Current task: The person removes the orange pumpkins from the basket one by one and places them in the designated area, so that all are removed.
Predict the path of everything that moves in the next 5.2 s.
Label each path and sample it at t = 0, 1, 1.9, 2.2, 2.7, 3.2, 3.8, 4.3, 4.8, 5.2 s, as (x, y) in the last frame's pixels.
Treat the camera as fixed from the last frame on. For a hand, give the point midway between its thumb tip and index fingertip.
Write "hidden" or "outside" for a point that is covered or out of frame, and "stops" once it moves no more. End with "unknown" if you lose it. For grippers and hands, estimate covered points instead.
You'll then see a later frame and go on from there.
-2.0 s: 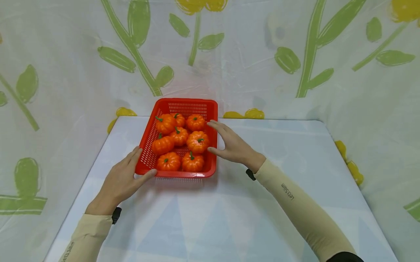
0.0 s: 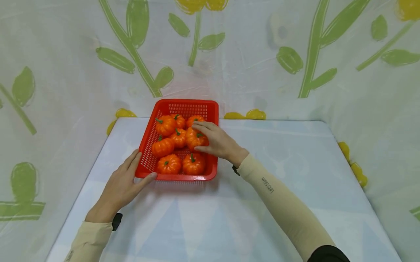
small orange pumpkin: (196, 138) (231, 122) (235, 128) stops
right hand: (192, 139) (227, 120) (234, 126) (233, 128) (232, 128) (232, 124) (215, 107) (192, 105) (172, 115) (164, 125)

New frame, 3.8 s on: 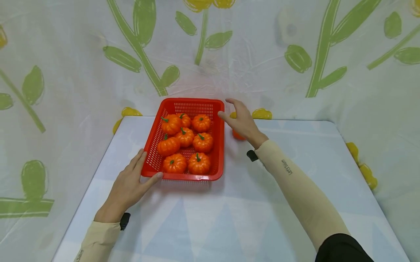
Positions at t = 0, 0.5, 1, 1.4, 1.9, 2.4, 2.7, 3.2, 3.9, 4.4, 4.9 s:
small orange pumpkin: (169, 146) (169, 146) (169, 146) (169, 146) (169, 146) (168, 147) (168, 146) (168, 145) (169, 145) (172, 143) (176, 139)
right hand: (221, 106) (198, 104) (179, 114) (170, 124) (168, 133) (167, 139) (166, 142) (164, 144) (166, 143) (169, 141) (173, 138)

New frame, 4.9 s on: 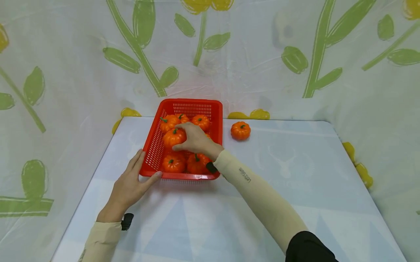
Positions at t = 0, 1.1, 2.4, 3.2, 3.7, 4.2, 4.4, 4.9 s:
small orange pumpkin: (175, 139) (201, 124) (257, 125) (265, 131) stops
right hand: (172, 138) (197, 123) (255, 125) (265, 131) stops

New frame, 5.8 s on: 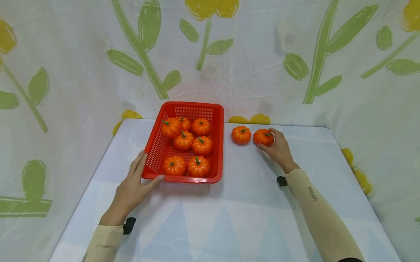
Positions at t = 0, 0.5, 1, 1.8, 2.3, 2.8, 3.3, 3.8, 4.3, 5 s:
small orange pumpkin: (171, 127) (171, 127) (171, 127) (171, 127) (171, 127) (171, 127) (170, 128) (170, 130) (171, 129) (179, 119)
right hand: (264, 137) (249, 121) (214, 115) (183, 112) (171, 122) (168, 123) (166, 127) (167, 129) (168, 128) (176, 117)

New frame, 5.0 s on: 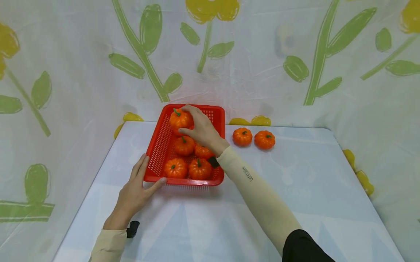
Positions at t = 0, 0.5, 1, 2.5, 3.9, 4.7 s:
small orange pumpkin: (180, 121) (199, 113) (228, 110) (290, 126) (288, 141) (287, 142)
right hand: (178, 119) (198, 112) (226, 111) (290, 127) (289, 140) (289, 142)

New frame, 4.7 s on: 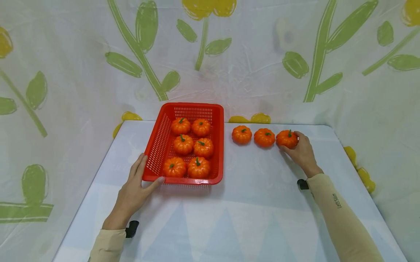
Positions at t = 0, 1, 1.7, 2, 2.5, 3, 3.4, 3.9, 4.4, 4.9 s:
right hand: (289, 139) (283, 128) (241, 131) (218, 138) (198, 147) (190, 161) (190, 167) (192, 171) stops

